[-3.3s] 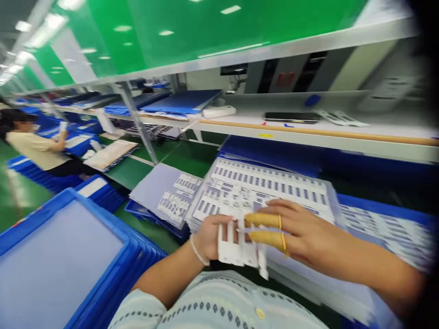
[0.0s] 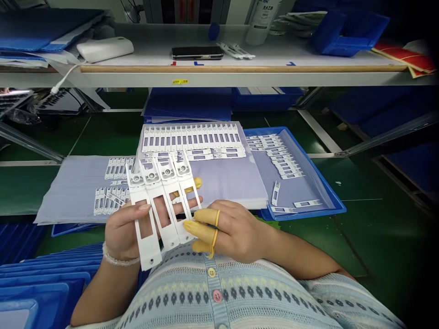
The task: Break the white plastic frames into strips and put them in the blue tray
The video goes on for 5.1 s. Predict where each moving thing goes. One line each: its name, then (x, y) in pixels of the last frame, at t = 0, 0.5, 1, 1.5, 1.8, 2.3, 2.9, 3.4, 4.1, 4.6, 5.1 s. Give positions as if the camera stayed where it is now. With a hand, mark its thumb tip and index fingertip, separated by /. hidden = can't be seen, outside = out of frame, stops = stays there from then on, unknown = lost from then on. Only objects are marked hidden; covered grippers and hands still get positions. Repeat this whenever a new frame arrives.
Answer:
bunch of white plastic frames: (165, 208) (161, 213) (144, 210) (163, 215) (167, 213) (162, 201) (184, 188) (187, 190) (186, 182) (208, 175) (203, 179)
left hand: (150, 202)/(154, 231) (152, 208)/(163, 231) (145, 195)/(155, 183) (167, 204)/(168, 211) (172, 203)/(177, 203) (156, 184)/(174, 170) (194, 186)/(202, 145) (203, 191)/(203, 144) (200, 187)/(208, 161) (200, 190)/(192, 164) (198, 200)/(200, 183)
right hand: (196, 247)/(187, 229) (188, 243)/(179, 223) (193, 204)/(189, 191) (194, 203)/(190, 192) (195, 203)/(190, 192) (191, 214)/(183, 192) (209, 230)/(191, 173) (208, 232)/(197, 174) (206, 221)/(195, 209) (206, 197)/(202, 186) (209, 199)/(204, 190)

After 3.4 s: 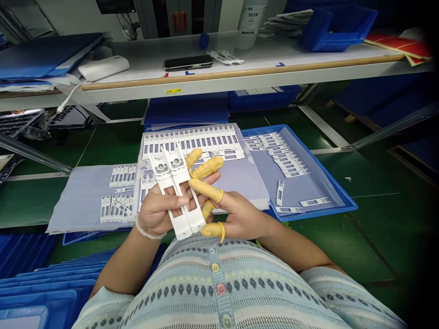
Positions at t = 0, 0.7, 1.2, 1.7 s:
bunch of white plastic frames: (178, 196) (179, 188) (207, 179) (202, 183)
left hand: (190, 196)/(193, 151) (190, 192)/(199, 167) (198, 195)/(190, 169) (199, 204)/(199, 187)
right hand: (201, 235)/(187, 180) (200, 225)/(187, 213) (206, 201)/(201, 190) (209, 203)/(205, 193)

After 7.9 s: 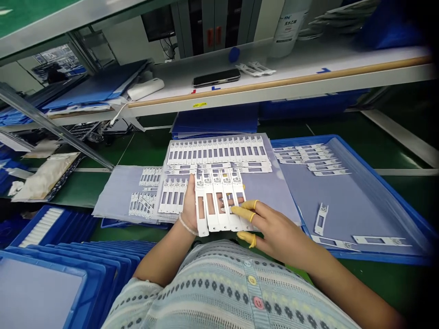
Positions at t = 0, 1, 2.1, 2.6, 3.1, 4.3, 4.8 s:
bunch of white plastic frames: (221, 201) (198, 204) (219, 202) (216, 208) (220, 201) (222, 215) (216, 194)
left hand: (192, 174)/(230, 177) (180, 181)/(204, 177) (186, 166)/(236, 160) (188, 168)/(236, 163) (189, 168)/(234, 165) (224, 201)/(225, 191) (201, 171)/(224, 169)
right hand: (241, 230)/(230, 211) (238, 216)/(234, 203) (250, 250)/(243, 191) (263, 262)/(250, 205) (235, 244)/(227, 223) (257, 215)/(251, 203) (257, 216)/(251, 203)

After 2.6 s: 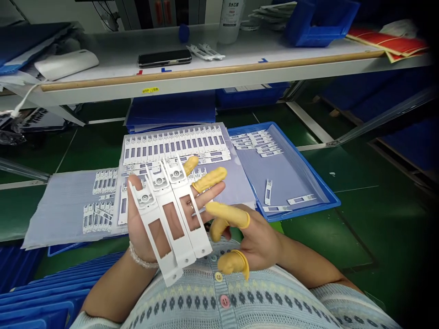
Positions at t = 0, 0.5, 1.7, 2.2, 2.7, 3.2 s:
bunch of white plastic frames: (170, 221) (173, 213) (186, 216) (176, 196) (188, 195) (222, 177)
left hand: (133, 174)/(192, 159) (136, 173)/(192, 160) (188, 199)/(189, 187) (156, 172)/(184, 165) (157, 167)/(199, 153) (215, 183)/(214, 167)
right hand: (225, 273)/(208, 209) (199, 251)/(188, 230) (222, 203)/(216, 192) (222, 204)/(215, 193) (212, 237)/(199, 213) (221, 197)/(218, 186)

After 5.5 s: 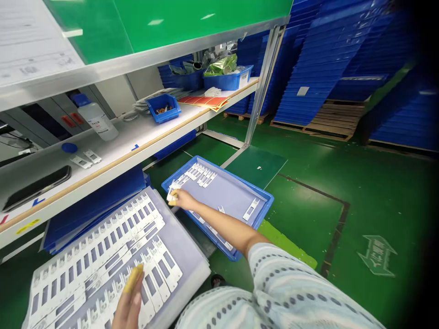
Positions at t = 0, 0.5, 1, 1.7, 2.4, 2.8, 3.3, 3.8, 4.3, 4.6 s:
pair of white plastic frames: (174, 192) (136, 305) outside outside outside outside outside outside (179, 246) (179, 248)
left hand: (133, 290)/(135, 263) (108, 322)/(118, 274) outside/(78, 314) outside outside/(79, 315) outside outside outside/(112, 296) (179, 290)/(169, 261) (178, 290)/(174, 268)
right hand: (172, 207)/(172, 198) outside outside outside outside outside outside outside (191, 274)/(179, 262) (192, 274)/(179, 262)

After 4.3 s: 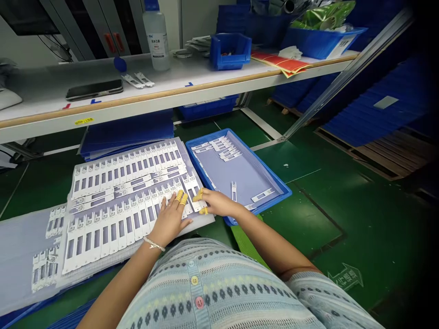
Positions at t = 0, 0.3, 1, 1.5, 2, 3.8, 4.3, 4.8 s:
left hand: (188, 219)/(186, 197) (186, 219)/(187, 204) (186, 217)/(185, 207) (183, 220)/(181, 205) (129, 247)/(121, 229) (77, 152)/(80, 154) (76, 146)/(82, 147) (69, 146)/(75, 146)
right hand: (201, 213)/(193, 201) (201, 214)/(192, 202) (199, 215)/(196, 206) (199, 216)/(195, 204) (175, 229)/(168, 209) unknown

